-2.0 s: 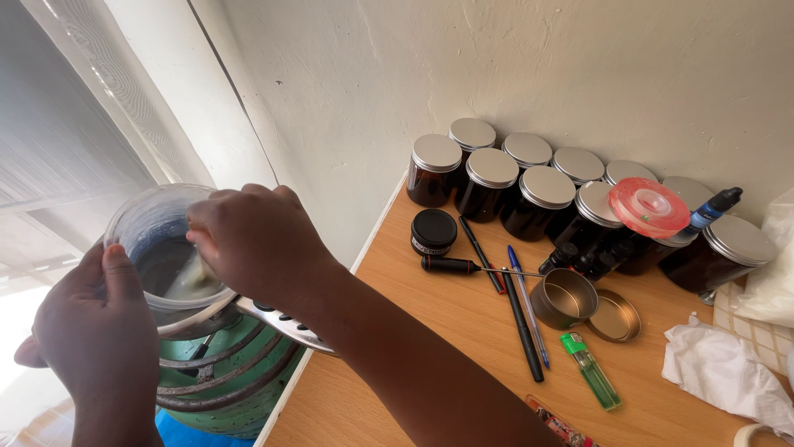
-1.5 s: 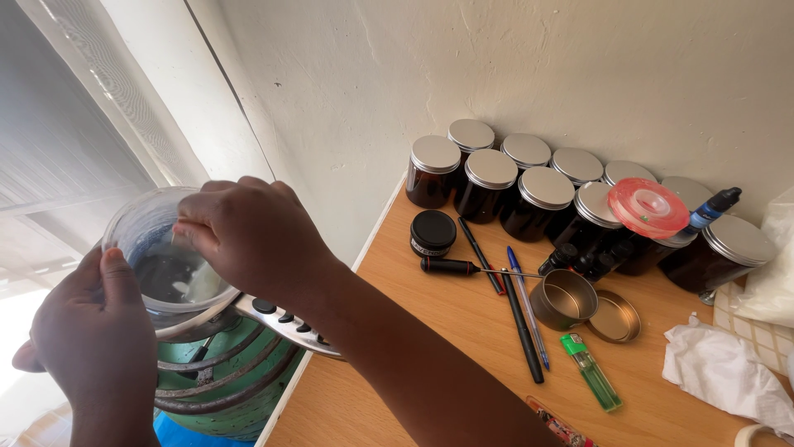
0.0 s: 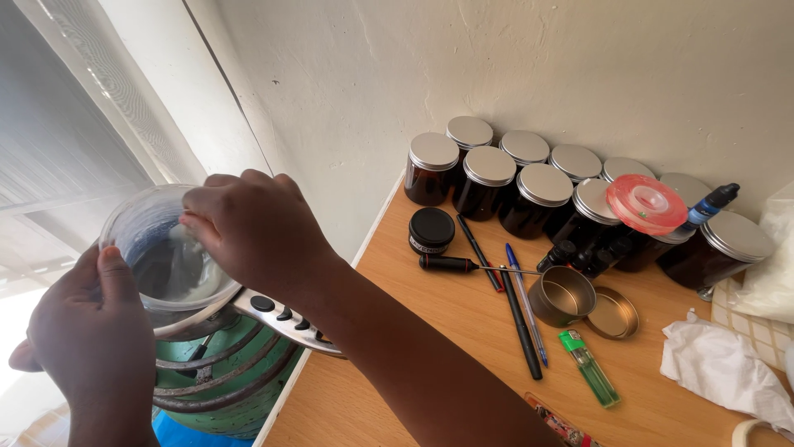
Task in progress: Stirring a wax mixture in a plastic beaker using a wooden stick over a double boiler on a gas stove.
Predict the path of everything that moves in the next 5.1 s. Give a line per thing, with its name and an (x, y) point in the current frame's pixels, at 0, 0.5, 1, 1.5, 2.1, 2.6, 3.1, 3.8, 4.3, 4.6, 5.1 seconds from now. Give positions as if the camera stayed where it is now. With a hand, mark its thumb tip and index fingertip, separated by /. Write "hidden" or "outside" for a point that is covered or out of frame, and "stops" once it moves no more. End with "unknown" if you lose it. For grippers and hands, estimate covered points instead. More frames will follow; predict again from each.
flat wooden stirring stick: (185, 236) (204, 265) (182, 270) (191, 254) (189, 247) (195, 265) (203, 272) (190, 242) (200, 270) (197, 267) (196, 277)
left hand: (105, 253)/(114, 247) (107, 253)/(117, 249) (105, 255)/(129, 258) (98, 257)/(109, 261) (96, 258)/(127, 286) (100, 254)/(119, 263) (101, 254)/(110, 260) (96, 255)/(120, 262) (102, 255)/(133, 270) (101, 254)/(133, 270) (101, 254)/(113, 258)
right hand: (189, 221)/(204, 221) (195, 234)/(207, 233) (182, 241)/(216, 252) (187, 227)/(200, 230) (187, 229)/(207, 237) (188, 231)/(199, 227) (191, 242)/(205, 244) (195, 221)/(218, 231) (197, 233)/(210, 238) (193, 232)/(200, 231) (189, 250)/(218, 258)

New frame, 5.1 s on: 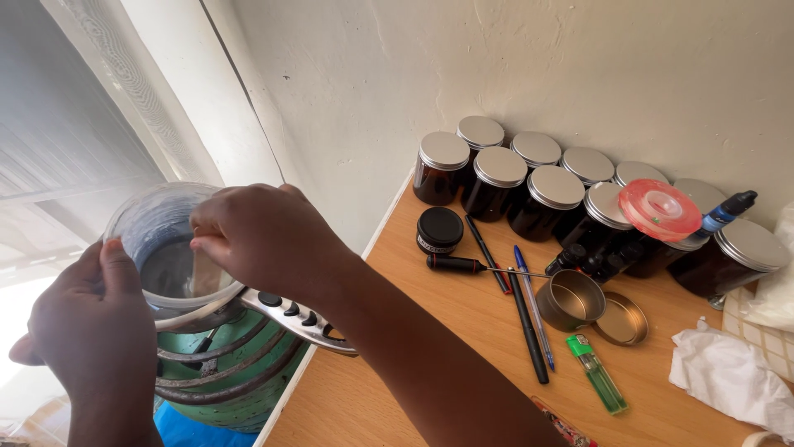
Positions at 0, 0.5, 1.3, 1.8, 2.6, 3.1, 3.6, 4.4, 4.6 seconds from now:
flat wooden stirring stick: (205, 269) (194, 259) (187, 231) (215, 253) (208, 264) (196, 239) (209, 247) (215, 257) (198, 256)
left hand: (111, 244)/(122, 248) (115, 244)/(121, 249) (109, 244)/(128, 252) (87, 255)/(122, 311) (106, 252)/(118, 253) (111, 247)/(141, 264) (111, 241)/(129, 242) (110, 242)/(145, 268) (111, 241)/(137, 247)
right hand: (199, 242)/(227, 251) (195, 235)/(221, 248) (193, 216)/(210, 222) (209, 227)/(216, 224) (195, 234)/(220, 243) (194, 227)/(197, 222) (215, 224)/(220, 217) (211, 232)/(216, 225) (197, 233)/(204, 239)

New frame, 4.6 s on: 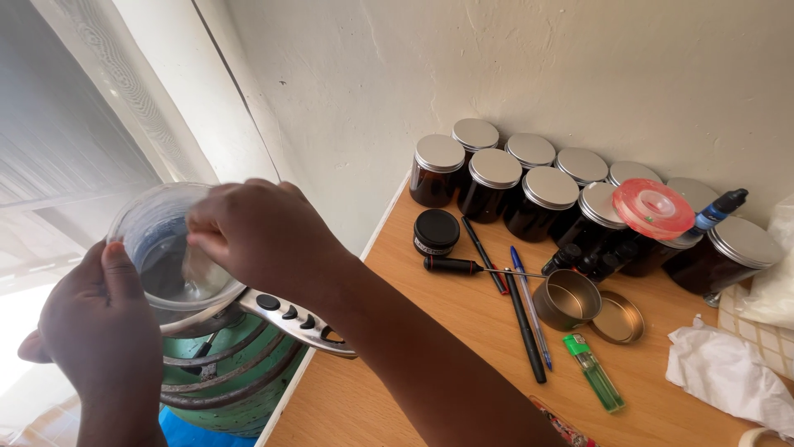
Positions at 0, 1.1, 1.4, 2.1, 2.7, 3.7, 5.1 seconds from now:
flat wooden stirring stick: (196, 261) (193, 230) (201, 235) (209, 265) (216, 259) (200, 238) (198, 246)
left hand: (110, 247)/(136, 253) (108, 250)/(141, 268) (109, 249)/(137, 264) (111, 247)/(147, 267) (111, 247)/(133, 250) (113, 248)/(135, 254) (93, 261)/(130, 294)
right hand: (195, 238)/(202, 244) (199, 221)/(213, 225) (196, 226)/(219, 227) (207, 236)/(216, 237) (214, 228)/(224, 230) (205, 217)/(224, 230) (202, 225)/(211, 229)

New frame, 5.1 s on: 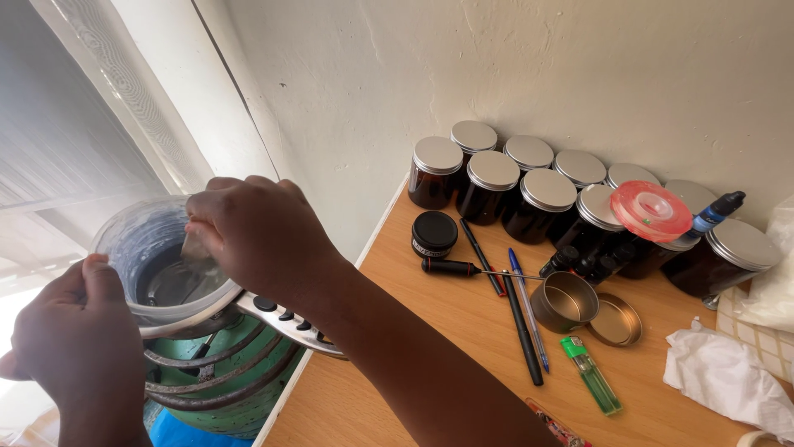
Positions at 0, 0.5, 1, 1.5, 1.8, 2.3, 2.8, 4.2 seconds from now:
flat wooden stirring stick: (195, 247) (212, 258) (200, 275) (189, 257) (190, 265) (200, 252) (206, 247) (195, 238)
left hand: (91, 261)/(128, 295) (104, 255)/(126, 264) (108, 254)/(119, 257) (102, 255)/(114, 264) (100, 259)/(130, 282) (97, 261)/(123, 306) (98, 261)/(124, 288) (98, 261)/(123, 282)
right hand: (199, 226)/(208, 230) (204, 235)/(212, 237) (194, 257)/(203, 259) (187, 238)/(199, 243) (189, 238)/(205, 248) (200, 230)/(217, 242) (204, 226)/(210, 228) (195, 225)/(203, 224)

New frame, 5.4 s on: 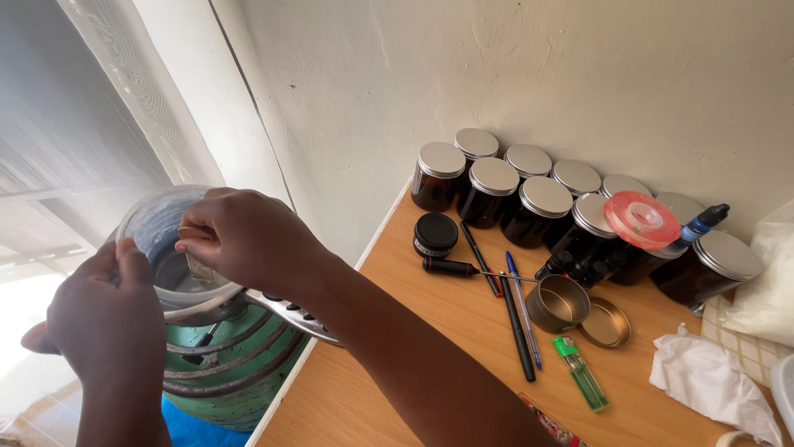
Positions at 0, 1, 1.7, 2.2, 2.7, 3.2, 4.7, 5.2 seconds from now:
flat wooden stirring stick: (198, 262) (210, 271) (216, 258) (210, 255) (194, 268) (208, 254) (212, 262) (217, 258)
left hand: (120, 246)/(135, 254) (121, 243)/(134, 247) (121, 241)/(141, 250) (120, 242)/(141, 252) (119, 244)/(148, 264) (118, 243)/(132, 250) (129, 241)/(137, 238) (131, 243)/(138, 240)
right hand: (182, 248)/(211, 252) (195, 253)/(206, 259) (207, 245)/(206, 234) (204, 248)/(200, 237) (192, 244)/(203, 248) (203, 243)/(210, 241) (213, 241)/(224, 249) (213, 246)/(224, 247)

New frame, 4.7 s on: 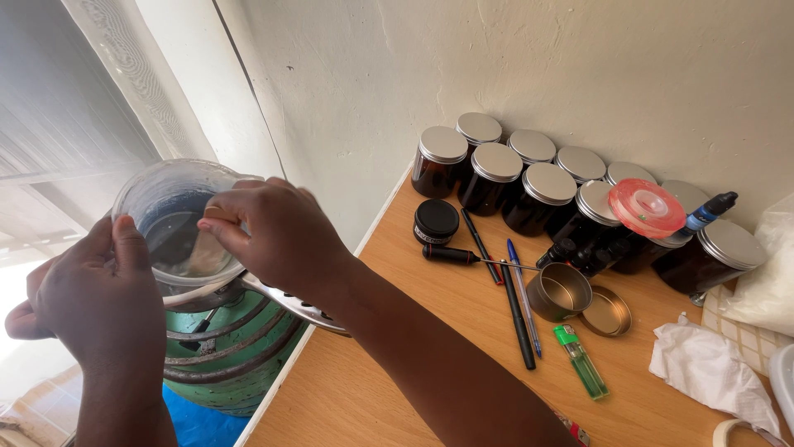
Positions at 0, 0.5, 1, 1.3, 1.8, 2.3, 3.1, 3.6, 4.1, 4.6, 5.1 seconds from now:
flat wooden stirring stick: (207, 246) (213, 242) (210, 227) (209, 248) (214, 237) (215, 245) (216, 231) (220, 236) stops
left hand: (120, 223)/(129, 221) (122, 225)/(131, 223) (121, 225)/(129, 220) (123, 223)/(125, 219) (122, 221)/(136, 230) (124, 220)/(147, 236) (119, 220)/(145, 241) (121, 220)/(141, 235) (121, 218)/(140, 229) (121, 221)/(132, 224) (118, 219)/(146, 241)
right hand: (208, 224)/(220, 232) (208, 229)/(220, 230) (211, 225)/(208, 213) (208, 233)/(216, 235) (210, 226)/(225, 233) (211, 227)/(223, 233) (213, 221)/(214, 219) (216, 217)/(244, 234) (220, 215)/(241, 231) (224, 212)/(254, 231) (223, 212)/(248, 229)

